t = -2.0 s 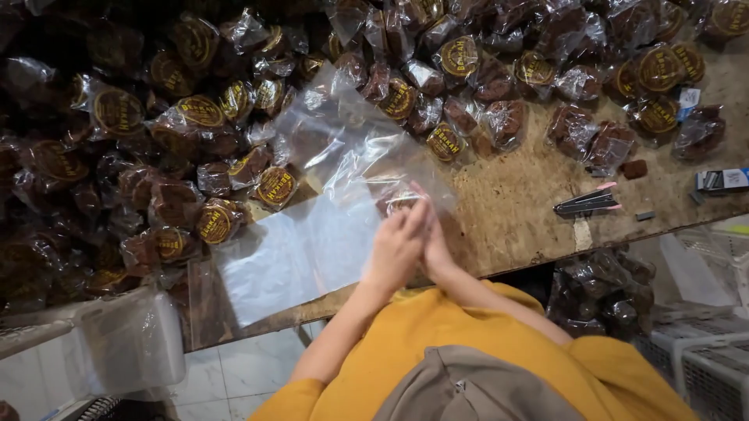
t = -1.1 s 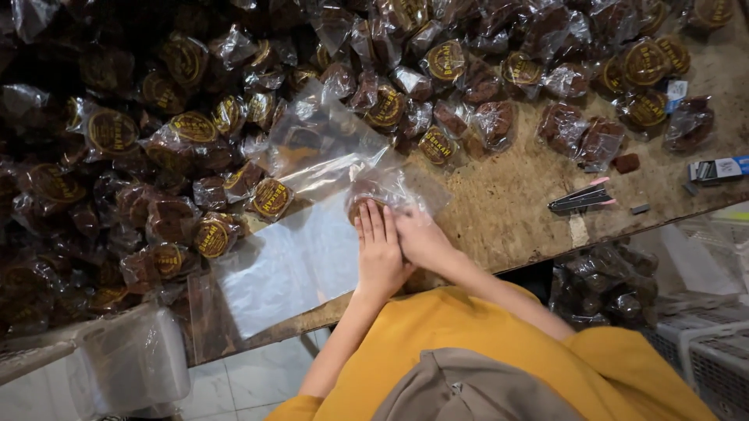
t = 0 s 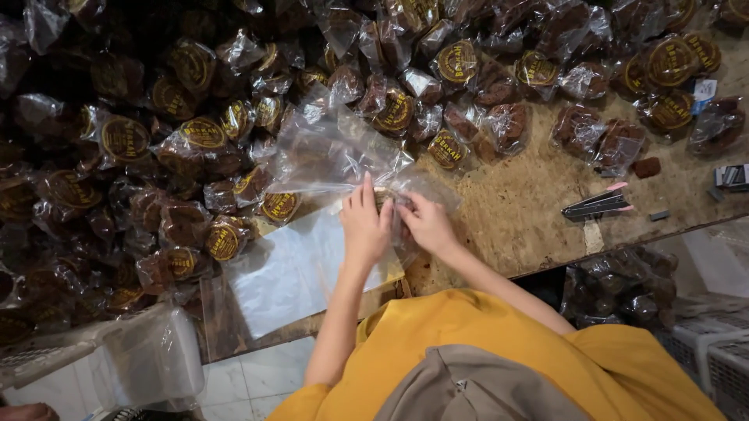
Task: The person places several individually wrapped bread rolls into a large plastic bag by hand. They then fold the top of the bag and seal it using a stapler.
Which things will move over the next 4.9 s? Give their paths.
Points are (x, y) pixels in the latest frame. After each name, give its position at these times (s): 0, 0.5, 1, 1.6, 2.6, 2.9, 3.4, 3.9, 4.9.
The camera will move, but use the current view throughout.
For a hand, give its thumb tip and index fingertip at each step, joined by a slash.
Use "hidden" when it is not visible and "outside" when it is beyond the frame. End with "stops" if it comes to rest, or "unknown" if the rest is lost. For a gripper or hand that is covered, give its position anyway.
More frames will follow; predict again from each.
large clear plastic bag: (363, 170) (364, 175) (363, 176) (367, 184) (374, 184) (368, 180) (370, 175) (359, 181) (362, 180)
wrapped bread roll: (447, 150) (452, 149) (456, 151) (415, 141) (459, 259) (424, 212) (404, 191) (402, 191) (399, 205)
left hand: (392, 202)/(371, 175) (397, 215)/(379, 184) (402, 239)/(384, 199) (407, 249)/(395, 210) (428, 231)/(433, 210) (431, 231)/(435, 205) (398, 201)/(380, 173) (409, 213)/(397, 179) (395, 213)/(370, 176)
right hand: (397, 212)/(396, 198) (441, 155)/(439, 130) (436, 137)/(460, 128) (398, 134)/(423, 106) (463, 267)/(448, 239) (421, 221)/(430, 196) (403, 206)/(422, 208) (412, 215)/(416, 216) (404, 228)/(414, 223)

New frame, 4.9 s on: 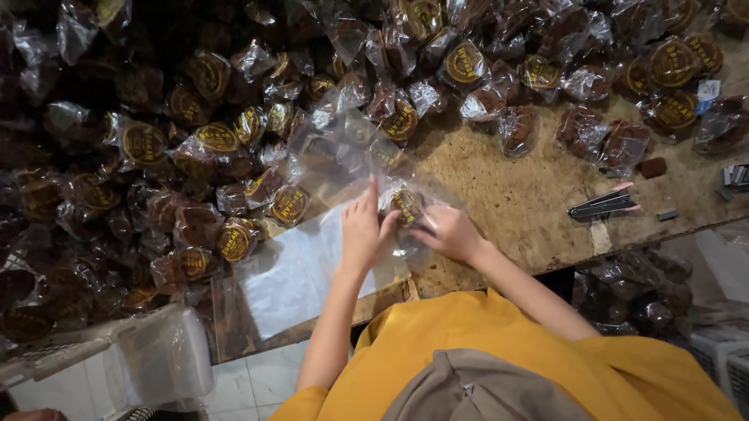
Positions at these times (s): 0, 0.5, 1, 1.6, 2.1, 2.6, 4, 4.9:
large clear plastic bag: (369, 181) (369, 175) (372, 176) (381, 190) (388, 197) (385, 198) (411, 212) (419, 222)
wrapped bread roll: (405, 206) (403, 200) (394, 195) (392, 193) (392, 193) (392, 193) (401, 174) (396, 185)
wrapped bread roll: (396, 118) (396, 118) (396, 118) (392, 105) (506, 192) (446, 226) (412, 207) (430, 222)
left hand: (400, 213)/(376, 178) (408, 218)/(404, 188) (417, 216)/(403, 176) (386, 134)/(394, 117) (428, 242)/(436, 238) (417, 240)/(425, 219) (400, 190)/(392, 164) (391, 196)/(383, 172)
right hand: (410, 230)/(419, 225) (413, 220)/(424, 219) (458, 246)/(433, 242) (453, 129)/(481, 104) (495, 205)/(496, 186) (449, 228)/(445, 207) (408, 225)/(421, 193) (434, 232)/(451, 206)

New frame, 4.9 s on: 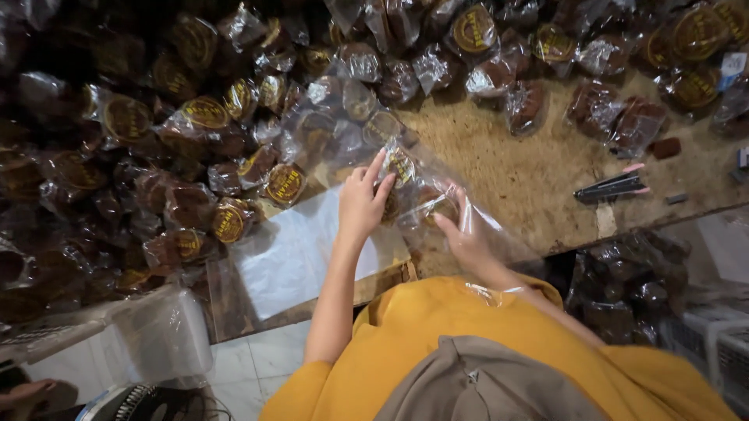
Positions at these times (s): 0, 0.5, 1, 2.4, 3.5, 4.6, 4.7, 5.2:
large clear plastic bag: (421, 205) (427, 206) (428, 204) (404, 199) (403, 204) (429, 211) stops
wrapped bread roll: (398, 166) (408, 169) (399, 173) (363, 181) stops
wrapped bread roll: (433, 205) (434, 206) (414, 199) (379, 196) (379, 196) (391, 209) stops
wrapped bread roll: (473, 30) (473, 30) (473, 30) (479, 85) (469, 225) (458, 212) (448, 203) (429, 191)
left hand: (392, 177)/(384, 152) (430, 203)/(427, 171) (423, 209)/(426, 183) (475, 229)/(476, 230) (485, 254)/(497, 232) (464, 229)/(450, 194) (452, 235)/(444, 194) (455, 236)/(445, 192)
right hand: (437, 216)/(454, 189) (429, 222)/(435, 188) (433, 218)/(431, 211) (468, 89)/(490, 71) (490, 222)/(476, 223) (454, 225)/(477, 188) (442, 218)/(459, 185) (437, 238)/(454, 215)

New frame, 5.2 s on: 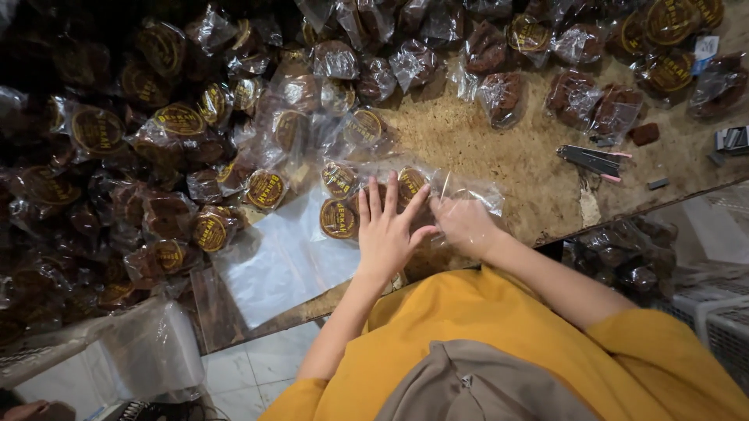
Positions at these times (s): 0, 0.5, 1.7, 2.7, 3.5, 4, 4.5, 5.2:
large clear plastic bag: (410, 208) (408, 205) (397, 196) (399, 204) (404, 213) (405, 213) (398, 212) (392, 209)
wrapped bread roll: (500, 98) (500, 98) (489, 109) (451, 212) (412, 234) (428, 229) (401, 224) (383, 231)
left hand: (439, 231)/(427, 187) (439, 228)/(422, 183) (457, 210)/(459, 206) (486, 247)/(488, 232) (403, 257)/(400, 246) (406, 256)/(403, 245) (459, 270)/(423, 222) (459, 274)/(407, 220)
right hand: (422, 234)/(438, 210) (419, 232)/(442, 209) (471, 118)/(501, 95) (459, 205)/(451, 182) (423, 245)/(423, 214) (447, 221)/(444, 218) (427, 228)/(428, 229) (416, 224)/(417, 224)

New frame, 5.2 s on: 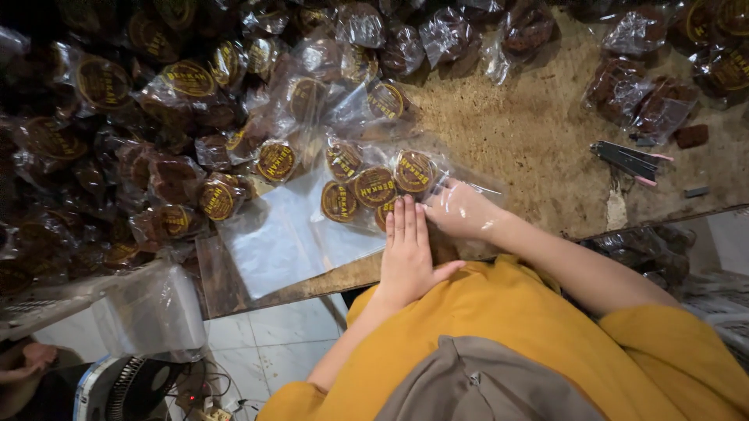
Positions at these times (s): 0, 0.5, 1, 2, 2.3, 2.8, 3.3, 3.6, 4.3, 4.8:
large clear plastic bag: (404, 193) (406, 193) (399, 189) (356, 202) (421, 230) (447, 204) (475, 188) (457, 180) (481, 158) (492, 155)
left hand: (467, 267)/(419, 206) (462, 264)/(418, 206) (459, 265)/(408, 207) (390, 234)/(341, 205) (437, 244)/(419, 190) (443, 229)/(415, 171) (473, 179)/(459, 176) (461, 171)/(458, 139) (488, 151)/(483, 145) (501, 175)/(483, 154)
right hand: (427, 210)/(428, 210) (434, 184)/(428, 171) (418, 214)/(426, 215) (410, 228)/(402, 222) (442, 337)/(441, 327) (505, 207)/(492, 178) (530, 150)/(517, 135) (467, 170)/(473, 173) (484, 183)/(494, 183) (503, 163)/(530, 134)

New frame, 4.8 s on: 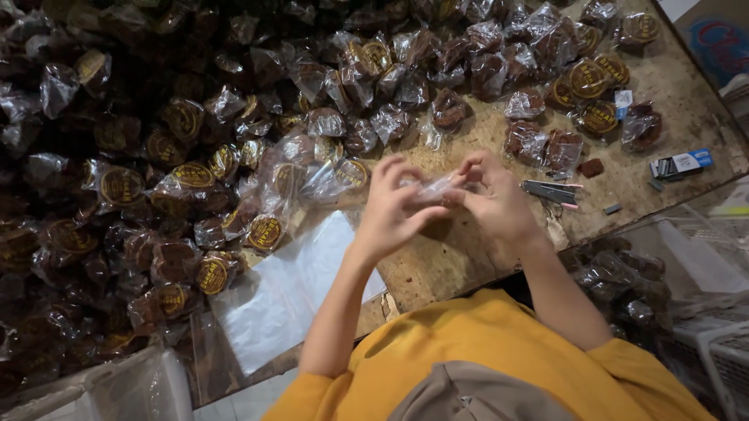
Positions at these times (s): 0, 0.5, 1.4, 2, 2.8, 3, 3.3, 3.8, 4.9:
large clear plastic bag: (435, 196) (437, 205) (430, 222) (437, 226) (435, 220) (433, 221) (425, 231) (437, 229) (436, 239)
black and pink stapler: (551, 193) (551, 193) (551, 193) (551, 193) (462, 235) (467, 225) (471, 223) (463, 236) (462, 234)
left hand: (445, 210)/(429, 197) (443, 219)/(434, 184) (420, 212)/(417, 213) (431, 233)/(422, 230) (439, 237)/(437, 239) (442, 246)/(435, 238) (434, 261)/(418, 249) (441, 262)/(436, 252) (450, 274)/(428, 249)
right hand: (445, 201)/(458, 177) (444, 226)/(444, 186) (436, 236)/(440, 204) (448, 220)/(441, 224) (447, 234)/(451, 231) (459, 216)/(458, 228) (466, 209)/(464, 221) (434, 221)/(451, 241) (428, 232)/(440, 239)

